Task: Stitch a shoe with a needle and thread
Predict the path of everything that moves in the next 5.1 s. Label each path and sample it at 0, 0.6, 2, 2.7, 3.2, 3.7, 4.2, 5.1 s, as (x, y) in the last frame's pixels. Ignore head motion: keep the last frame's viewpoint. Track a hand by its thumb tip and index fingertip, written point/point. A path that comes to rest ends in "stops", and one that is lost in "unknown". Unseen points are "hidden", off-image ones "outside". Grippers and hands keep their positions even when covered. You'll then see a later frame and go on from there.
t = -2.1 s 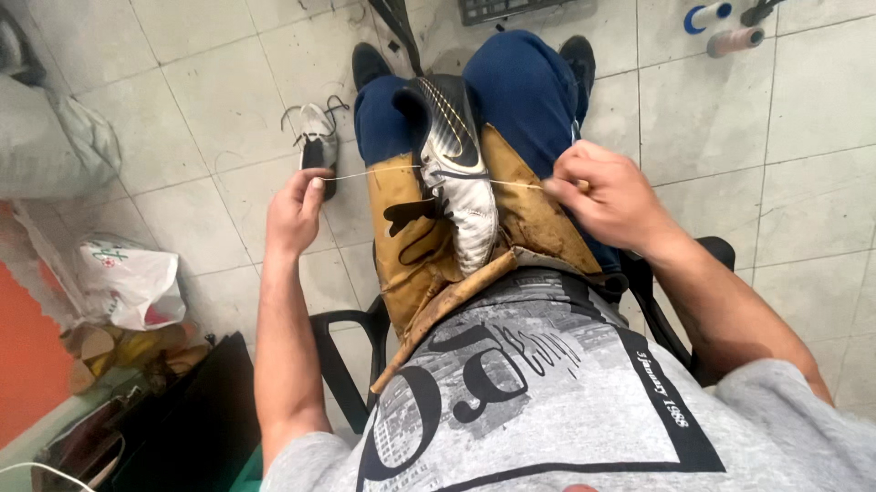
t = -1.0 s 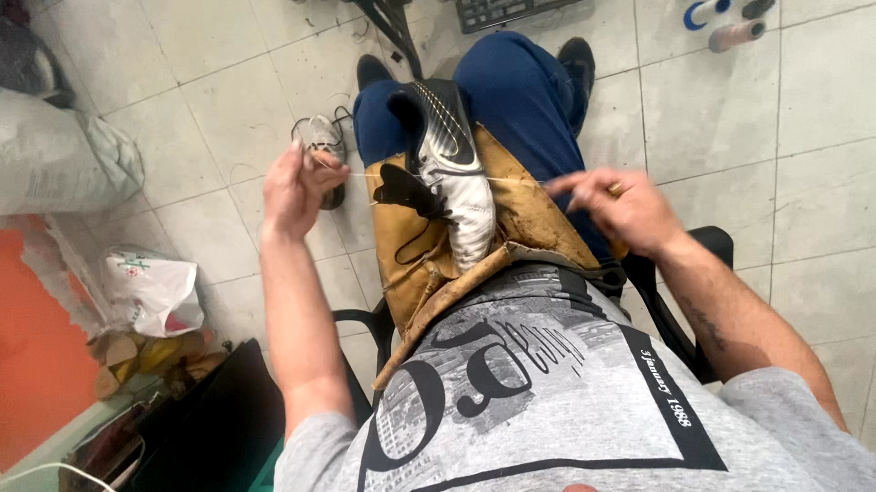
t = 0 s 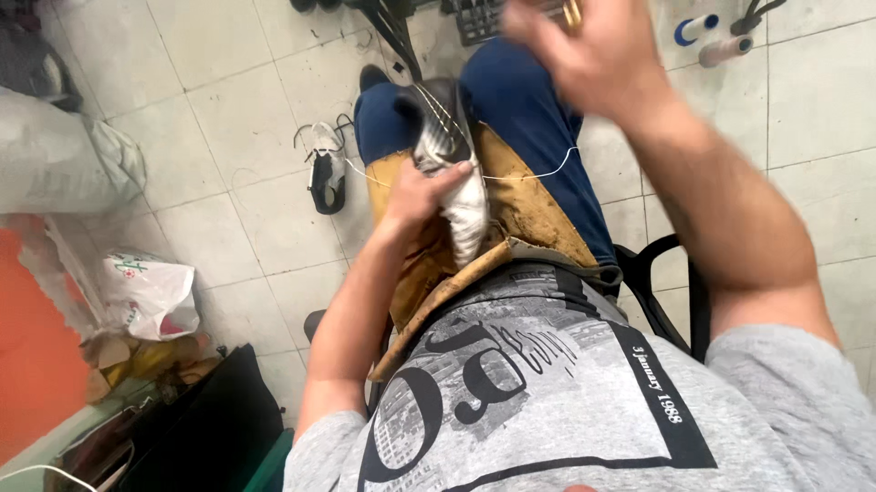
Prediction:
black and white soccer cleat with gold lines: (449, 164) (426, 173) (418, 179) (418, 180) (410, 179) (412, 184) (411, 184) (414, 174)
wooden-handled stitching awl: hidden (526, 197) (507, 212) (506, 211) (502, 199) (490, 199) (473, 207) (463, 178)
white stitching thread: (531, 176) (531, 176) (531, 176) (531, 176) (531, 176) (531, 176) (531, 176) (357, 202)
left hand: (470, 171)/(462, 174) (450, 187)/(441, 173) (438, 208)/(431, 191) (436, 206)/(430, 191) (431, 207)/(426, 194) (432, 210)/(428, 215) (434, 209)/(418, 239) (365, 206)/(366, 205)

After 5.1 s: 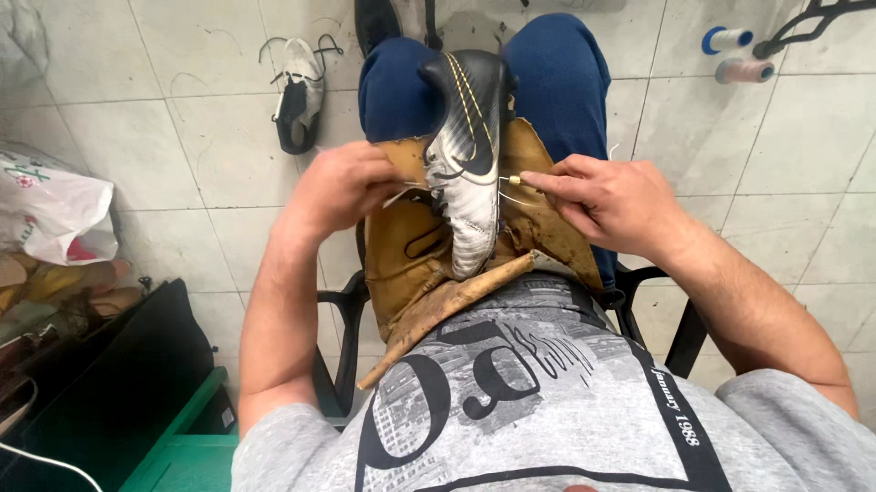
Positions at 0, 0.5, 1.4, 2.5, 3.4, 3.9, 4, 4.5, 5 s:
black and white soccer cleat with gold lines: (467, 161) (467, 161) (468, 163) (470, 164) (495, 150) (487, 131) (483, 160) (510, 242) (490, 223)
wooden-handled stitching awl: (524, 180) (525, 186) (530, 188) (531, 191) (602, 156) (597, 157) (601, 180) (606, 258) (688, 248)
white stitching thread: (408, 189) (413, 159) (422, 217) (512, 208) (531, 198) (521, 194) (520, 211) (555, 262) (572, 233)
left hand: (400, 185)/(400, 184) (396, 152)/(401, 148) (442, 176)/(442, 174) (447, 192)/(445, 184) (476, 182)/(459, 177) (482, 188)/(460, 178) (472, 209)/(460, 195) (490, 252)/(494, 233) (486, 239)/(480, 229)
right hand: (556, 197)/(524, 182) (557, 202)/(529, 186) (562, 205)/(535, 190) (557, 210)/(537, 196) (555, 164)/(555, 171) (535, 165)/(541, 170) (528, 185)/(538, 187) (554, 251)/(552, 244) (617, 252)/(621, 245)

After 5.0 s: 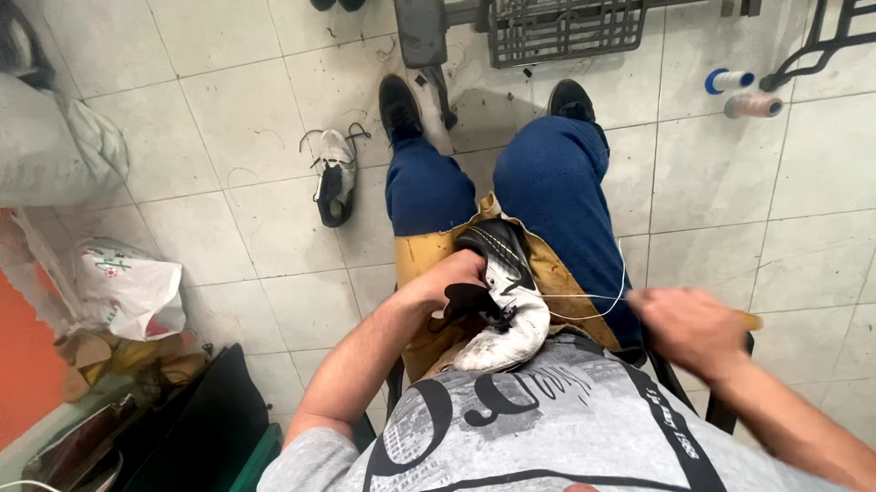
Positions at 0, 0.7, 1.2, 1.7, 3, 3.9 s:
black and white soccer cleat with gold lines: (504, 294) (486, 312) (486, 299) (488, 292) (348, 266) (491, 352)
wooden-handled stitching awl: (691, 309) (615, 324) (629, 317) (749, 284) (597, 297) hidden
white stitching thread: (582, 297) (543, 325) (542, 322) (625, 251) hidden (423, 366)
left hand: (502, 307)/(496, 299) (480, 296)/(472, 292) (483, 295)/(471, 282) (482, 282)/(471, 279) (324, 292)/(331, 299) (381, 383)/(402, 390)
right hand: (625, 315)/(628, 307) (567, 325)/(573, 298) (554, 352)/(558, 339) (780, 274)/(843, 206) (566, 296)/(558, 291) (533, 327)/(528, 287)

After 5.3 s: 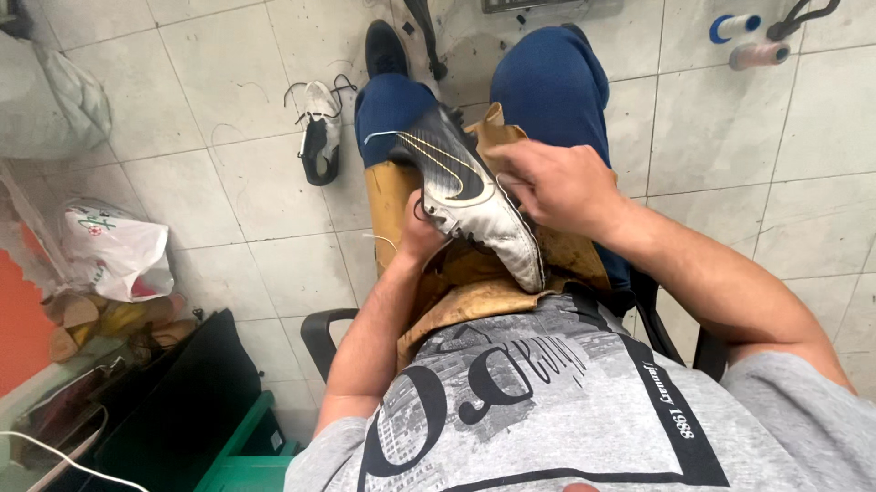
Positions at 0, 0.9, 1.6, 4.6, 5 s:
black and white soccer cleat with gold lines: (465, 191) (476, 189) (485, 179) (490, 164) (471, 150)
white stitching thread: (509, 198) (543, 175) (596, 169) (568, 145) (568, 145)
left hand: (472, 214)/(464, 198) (481, 225)/(460, 221) (460, 207)/(464, 189) (507, 189)/(515, 179) (483, 184)/(483, 168)
right hand: (513, 183)/(494, 165) (584, 186)/(580, 222) (679, 159)/(642, 181) unknown

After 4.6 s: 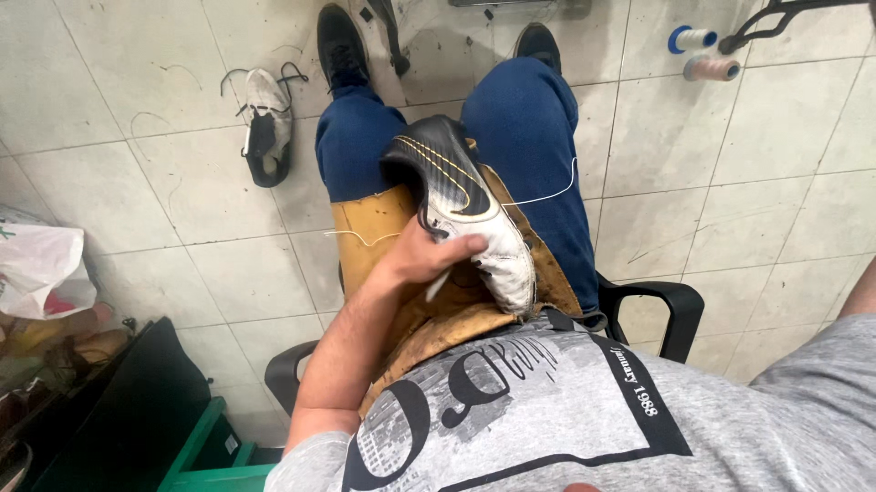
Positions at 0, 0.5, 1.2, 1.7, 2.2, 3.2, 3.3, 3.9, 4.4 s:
black and white soccer cleat with gold lines: (463, 208) (442, 195) (452, 259) (445, 266) (448, 296) stops
white stitching thread: (547, 195) (547, 195) (515, 276) (520, 270) (499, 305) (518, 293) (532, 285) (551, 284) (538, 355)
left hand: (481, 241)/(489, 226) (457, 235)/(455, 214) (449, 257)/(448, 243) (424, 258)/(376, 201) (502, 365)/(507, 363) (440, 316)/(441, 307) (430, 306)/(430, 296) (424, 292)/(423, 282) (458, 375)/(451, 366)

